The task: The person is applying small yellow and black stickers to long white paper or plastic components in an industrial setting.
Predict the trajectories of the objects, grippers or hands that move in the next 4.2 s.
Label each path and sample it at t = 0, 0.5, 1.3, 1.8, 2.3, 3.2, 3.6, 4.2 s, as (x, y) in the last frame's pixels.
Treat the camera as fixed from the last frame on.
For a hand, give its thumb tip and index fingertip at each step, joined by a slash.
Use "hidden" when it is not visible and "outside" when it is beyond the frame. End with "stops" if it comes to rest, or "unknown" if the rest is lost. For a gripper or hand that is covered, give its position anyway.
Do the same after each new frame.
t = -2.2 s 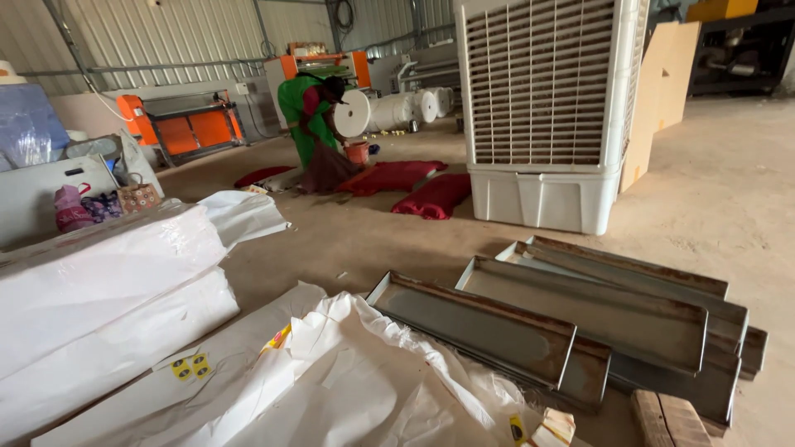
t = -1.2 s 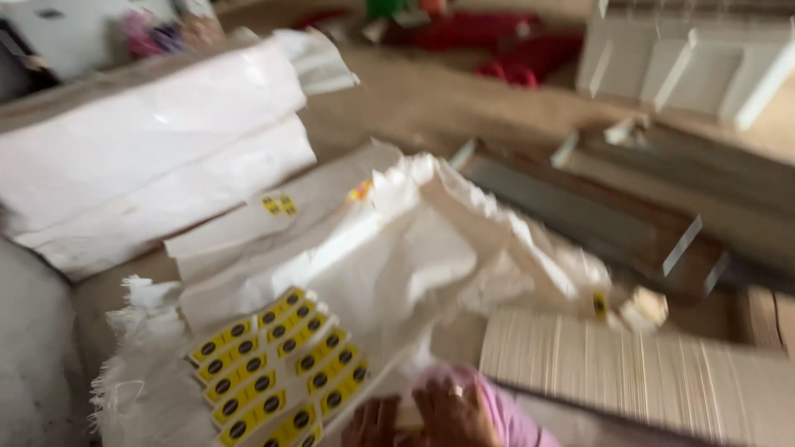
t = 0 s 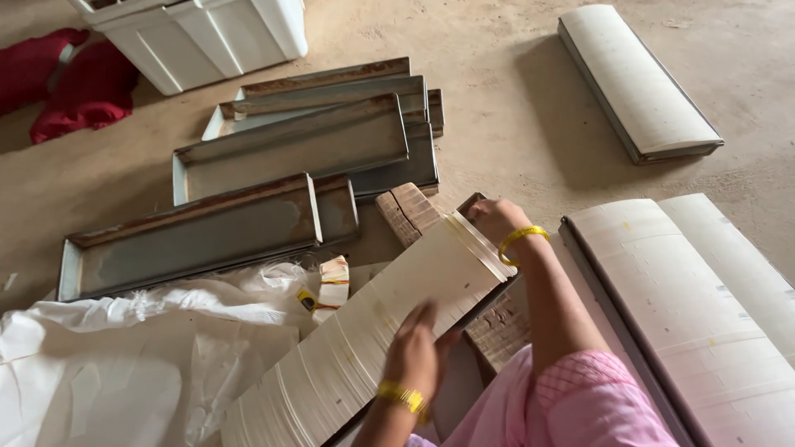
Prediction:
left hand: (455, 330)/(433, 298) (527, 279)/(475, 225) (505, 259)/(462, 217) (521, 261)/(488, 214) (525, 297)/(488, 240) (487, 288)/(484, 234) (481, 293)/(494, 241) (498, 312)/(469, 255)

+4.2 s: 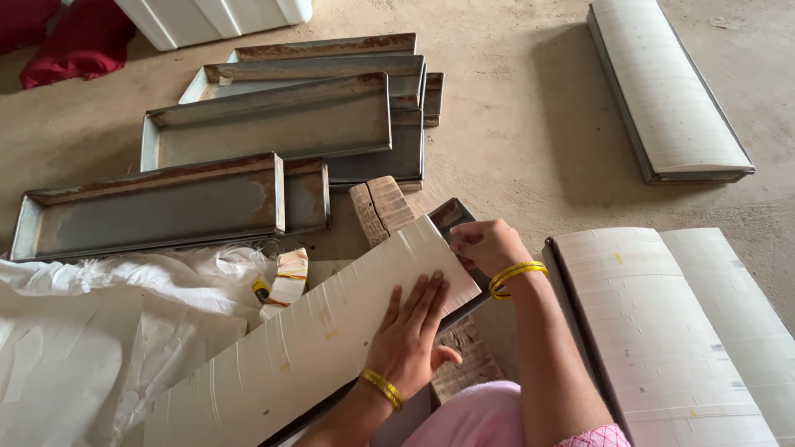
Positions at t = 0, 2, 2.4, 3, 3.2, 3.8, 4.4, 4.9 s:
left hand: (464, 350)/(439, 280) outside outside outside outside outside outside outside

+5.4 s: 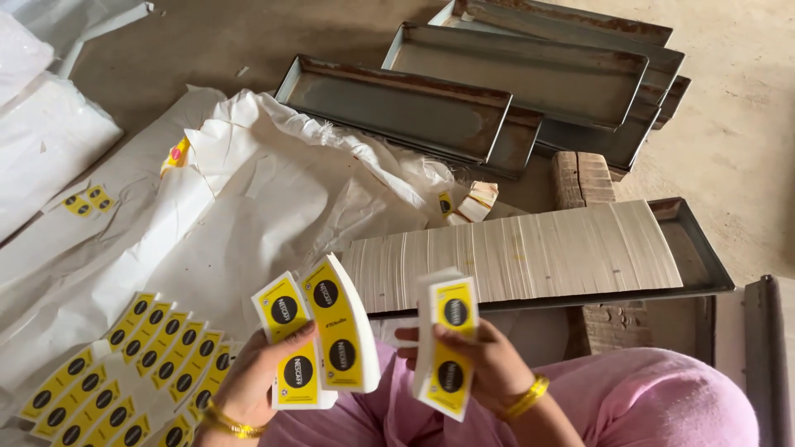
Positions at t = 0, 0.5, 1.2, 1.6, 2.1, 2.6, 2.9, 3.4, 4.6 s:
bundle of yellow printed paper cup blanks: (343, 335) (430, 319) (399, 338) (423, 345) (671, 198) (665, 213) (678, 242) (678, 242) hidden
left hand: (316, 332)/(325, 320) (423, 330)/(402, 297) (374, 321)/(376, 307) (403, 330)/(377, 293) (412, 339)/(409, 304) (450, 346)/(448, 318) (550, 311)/(545, 286) (724, 278)/(688, 202) (699, 248)/(668, 198)
right hand: (438, 330)/(423, 317) (424, 333)/(433, 322) (430, 321)/(422, 316) (423, 336)/(423, 322) (673, 220)/(697, 199) (657, 232)/(677, 224) (738, 196)/(761, 197) (731, 207)/(738, 202) (714, 222)/(709, 211)

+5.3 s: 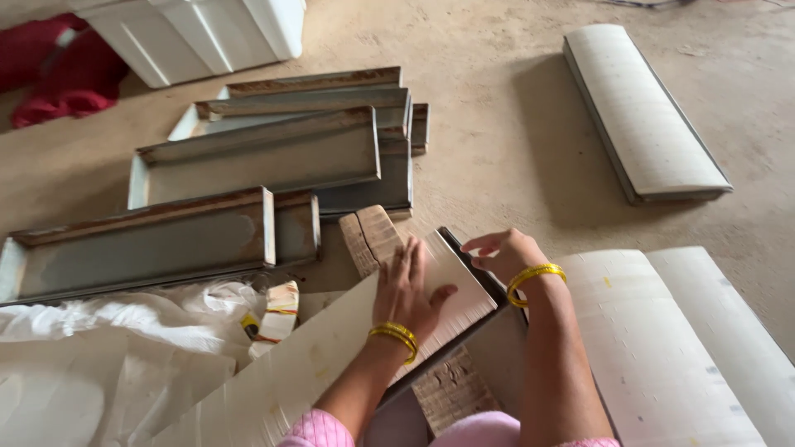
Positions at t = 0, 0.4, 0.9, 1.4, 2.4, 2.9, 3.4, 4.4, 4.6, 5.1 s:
left hand: (454, 282)/(410, 234) (486, 310)/(458, 248) (499, 308)/(460, 242) (486, 275)/(468, 269) outside outside outside outside outside outside
right hand: (473, 264)/(465, 247) (474, 262)/(469, 244) (474, 265)/(471, 243) (478, 265)/(474, 246) (486, 278)/(464, 241) unknown

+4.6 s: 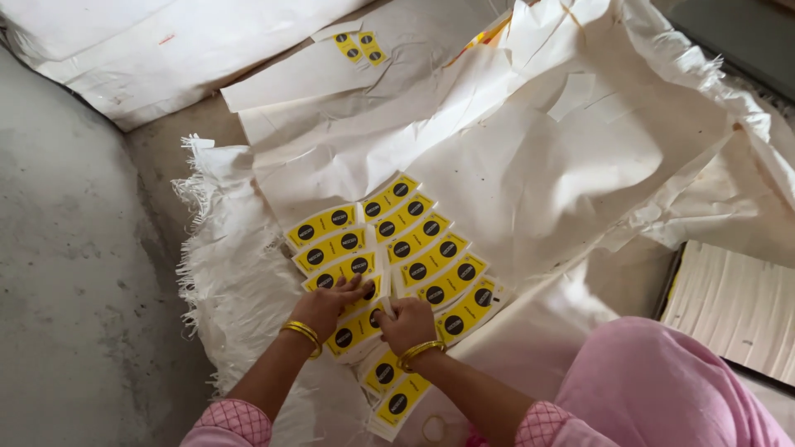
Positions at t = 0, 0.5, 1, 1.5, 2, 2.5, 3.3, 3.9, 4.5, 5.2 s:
bundle of yellow printed paper cup blanks: (358, 329) (362, 328) (373, 331) (385, 330) (384, 316) (382, 316) (449, 329) outside (613, 390) (661, 407)
left hand: (335, 308)/(372, 282) (339, 306)/(374, 281) (345, 308)/(375, 279) (358, 313)/(384, 288) (355, 323)/(382, 286) (350, 310)/(377, 269) (355, 313)/(378, 265) outside/(683, 428) (540, 371)/(537, 325) unknown
right hand: (372, 313)/(380, 323) (372, 319)/(383, 323) (384, 331)/(395, 341) (397, 324)/(396, 327) (361, 334)/(364, 323) (375, 324)/(377, 320) (439, 339)/(438, 322) outside (680, 434)/(691, 389) (695, 441)/(695, 411)

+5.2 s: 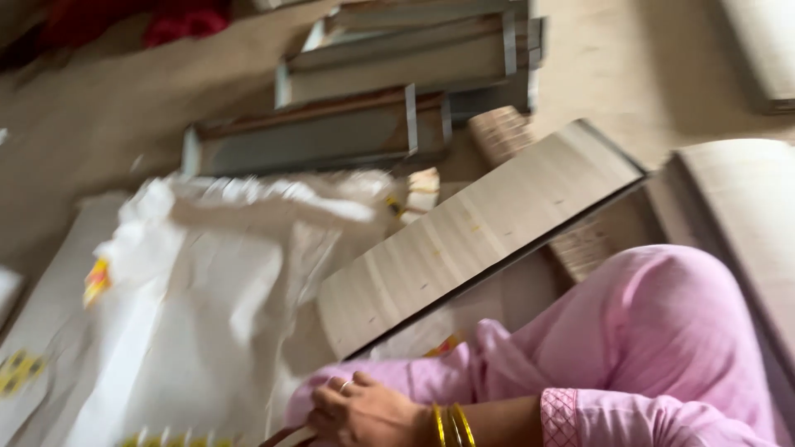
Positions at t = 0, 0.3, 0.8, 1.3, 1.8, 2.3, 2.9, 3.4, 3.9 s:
bundle of yellow printed paper cup blanks: (296, 437) (468, 288) (643, 138) (623, 140) hidden hidden hidden hidden hidden
right hand: (332, 429)/(321, 411) (449, 246)/(448, 244) (646, 128)/(646, 117) (619, 137)/(625, 126) (631, 127)/(622, 127) (582, 133)/(578, 133) (425, 265)/(401, 266) (251, 441)/(256, 440) (260, 429)/(259, 432)

